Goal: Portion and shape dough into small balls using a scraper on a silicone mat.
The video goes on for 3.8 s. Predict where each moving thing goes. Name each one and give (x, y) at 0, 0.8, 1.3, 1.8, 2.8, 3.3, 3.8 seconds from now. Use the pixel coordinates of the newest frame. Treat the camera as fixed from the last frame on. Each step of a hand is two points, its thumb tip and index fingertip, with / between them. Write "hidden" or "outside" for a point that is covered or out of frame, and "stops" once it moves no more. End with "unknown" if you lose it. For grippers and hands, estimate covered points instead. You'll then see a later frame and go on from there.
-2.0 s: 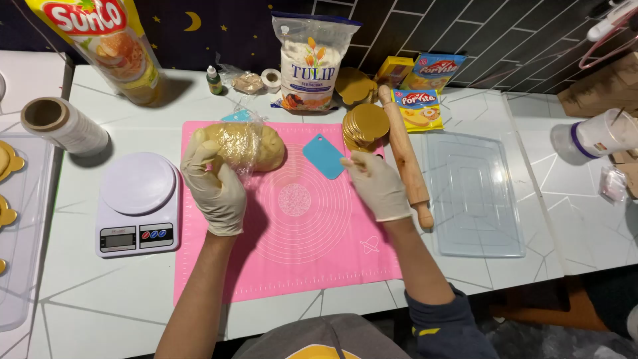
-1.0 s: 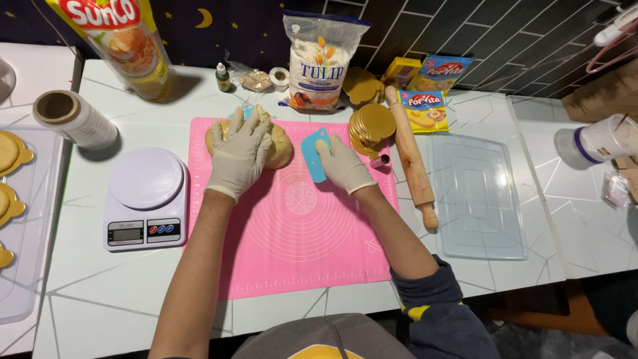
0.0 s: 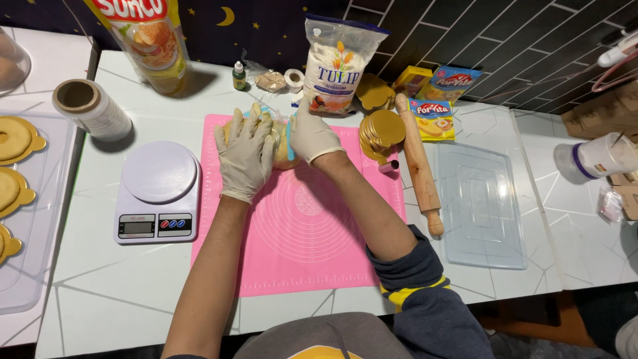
blue plastic dough scraper: (290, 140) (289, 136) (288, 134) (290, 156) (295, 172) (297, 180) (286, 133)
right hand: (292, 122)/(310, 97) (287, 145)/(297, 98) (276, 121)/(292, 101) (292, 147)/(308, 119) (281, 159)/(296, 124) (296, 165)/(305, 143) (291, 116)/(302, 92)

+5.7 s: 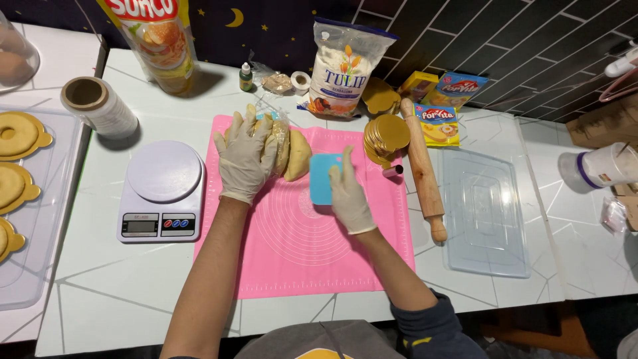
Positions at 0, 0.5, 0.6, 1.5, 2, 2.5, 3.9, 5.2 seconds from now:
blue plastic dough scraper: (325, 178) (364, 191) (364, 191) (358, 189) (358, 190) (358, 189) (380, 214) (382, 216)
clear plastic wrap sheet: (276, 140) (278, 141) (277, 139) (273, 132) (261, 141) (260, 133) (262, 144) (262, 144)
medium log of yellow dough: (297, 155) (297, 155) (297, 155) (297, 155) (314, 149) (307, 141) (334, 207) (316, 229)
left hand: (273, 140)/(271, 116) (269, 136)/(264, 113) (280, 137)/(270, 113) (312, 166)/(295, 119) (311, 178)/(299, 125) (303, 136)/(291, 130) (317, 214)/(322, 182) (279, 217)/(287, 183)
right hand: (331, 174)/(344, 151) (372, 183)/(386, 166) (372, 184)/(386, 167) (366, 184)/(380, 163) (363, 187)/(377, 165) (363, 187)/(376, 166) (383, 207)/(396, 188) (289, 252)/(286, 221)

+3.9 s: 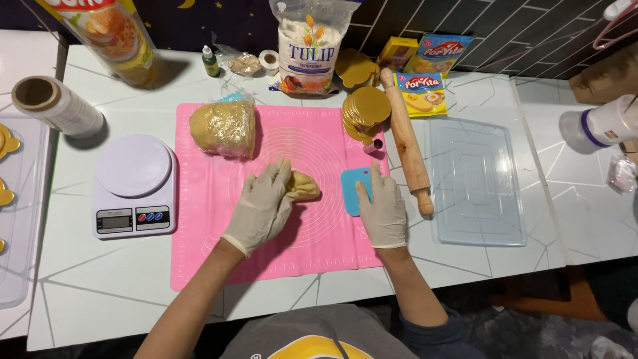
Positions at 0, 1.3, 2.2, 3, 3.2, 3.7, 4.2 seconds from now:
medium log of yellow dough: (297, 186) (286, 211) (301, 191) (293, 198) (295, 191) (281, 180) (282, 183)
left hand: (291, 195)/(292, 162) (254, 202)/(257, 166) (301, 205)/(295, 166) (292, 217)/(288, 182) (290, 208)/(285, 174) (282, 199)/(270, 164) (283, 205)/(270, 171)
right hand: (359, 184)/(371, 163) (263, 235)/(258, 205) (308, 196)/(302, 171) (296, 217)/(295, 186) (294, 208)/(302, 174) (278, 179)/(277, 151) (285, 189)/(283, 160)

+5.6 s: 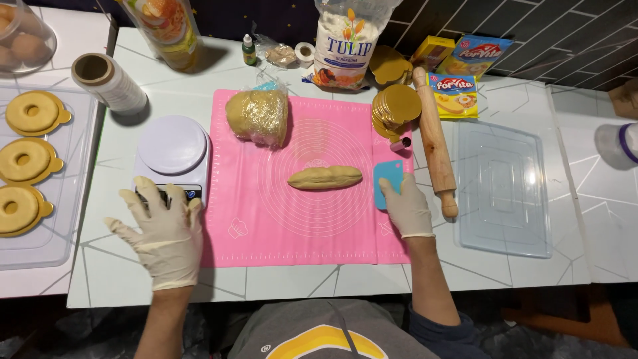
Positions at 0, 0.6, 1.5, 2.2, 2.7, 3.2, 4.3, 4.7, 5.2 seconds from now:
blue plastic dough scraper: (389, 183) (334, 171) (328, 169) (305, 146) (307, 144) (348, 165) (370, 170) stops
medium log of yellow dough: (325, 178) (315, 176) (312, 175) (323, 169) (326, 168) (332, 175) stops
small lump of yellow dough: hidden hidden hidden hidden hidden (298, 178) (302, 175) (303, 176) (187, 133)
left hand: (199, 202)/(174, 184) (316, 190)/(306, 176) (314, 200)/(313, 173) (310, 179)/(301, 180) (298, 167)/(295, 173) (301, 173)/(299, 155) (293, 159)/(297, 128) (303, 191)/(305, 168) (199, 132)/(173, 115)
right hand: (382, 180)/(395, 187) (325, 166)/(347, 150) (325, 176)/(343, 144) (313, 155)/(319, 124) (316, 160)/(321, 130) (348, 171)/(370, 139) (274, 229)/(288, 234) (349, 177)/(365, 157) (357, 182)/(373, 150)

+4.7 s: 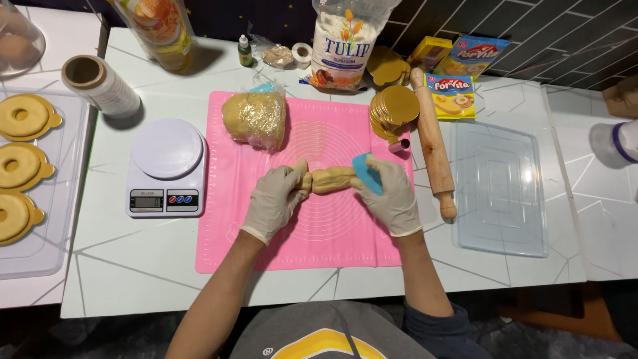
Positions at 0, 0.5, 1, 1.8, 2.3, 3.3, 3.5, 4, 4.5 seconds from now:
blue plastic dough scraper: (367, 175) (368, 175) (387, 172) (364, 173) (326, 176) (310, 154) (312, 167) (362, 139) (373, 168)
small lump of yellow dough: (303, 182) (186, 139) (173, 147) stops
left hand: (304, 196)/(305, 173) (199, 139)/(172, 122) (275, 162)/(276, 137) (308, 193)/(306, 179) (310, 195)/(310, 172) (307, 186)/(305, 175) (305, 189)/(305, 177) (305, 189)/(303, 169) (307, 181)/(304, 174)
right hand: (351, 183)/(366, 163) (358, 186)/(374, 155) (379, 174)/(390, 148) (358, 175)/(366, 167) (324, 183)/(340, 149) (308, 167)/(323, 135) (311, 164)/(329, 135) (356, 142)/(371, 132) (365, 167)/(376, 158)

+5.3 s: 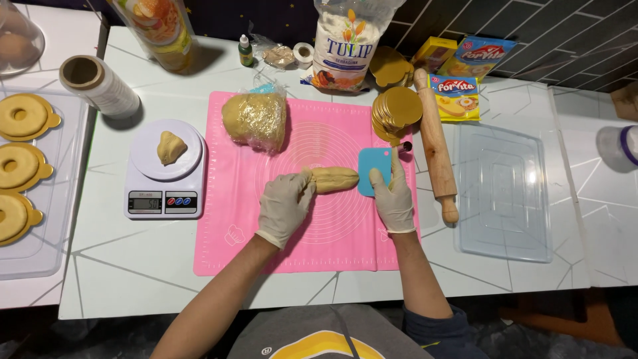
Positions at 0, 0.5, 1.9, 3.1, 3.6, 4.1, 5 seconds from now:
clear plastic wrap sheet: (261, 120) (261, 120) (261, 116) (268, 113) (289, 123) stops
medium log of yellow dough: (334, 179) (337, 178) (295, 126) stops
left hand: (312, 188)/(308, 188) (343, 197)/(328, 154) (285, 152)/(282, 142) (277, 157)/(270, 168) (298, 177)/(287, 181) (302, 162)/(290, 149) (299, 157)/(291, 149)
right hand: (369, 172)/(394, 150) (372, 174)/(393, 153) (309, 119)/(304, 92) (292, 68)/(292, 71) (311, 91)/(309, 89) (318, 93)/(316, 93) (313, 94)/(314, 78)

